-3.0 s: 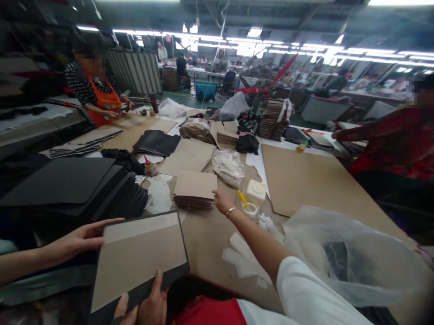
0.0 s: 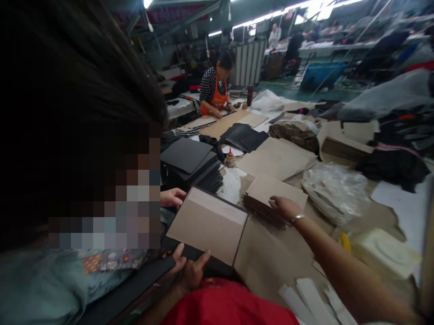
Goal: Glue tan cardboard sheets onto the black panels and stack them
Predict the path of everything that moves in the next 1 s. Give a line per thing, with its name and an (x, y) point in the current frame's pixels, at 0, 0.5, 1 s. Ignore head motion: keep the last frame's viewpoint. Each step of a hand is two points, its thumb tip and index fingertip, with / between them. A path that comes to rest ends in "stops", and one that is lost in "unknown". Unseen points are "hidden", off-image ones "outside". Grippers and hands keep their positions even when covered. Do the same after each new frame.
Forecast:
black panel with tan cardboard sheet: (206, 227) (204, 225) (201, 220)
right hand: (272, 202)/(271, 203) (251, 220)/(251, 224) (237, 244)/(231, 234)

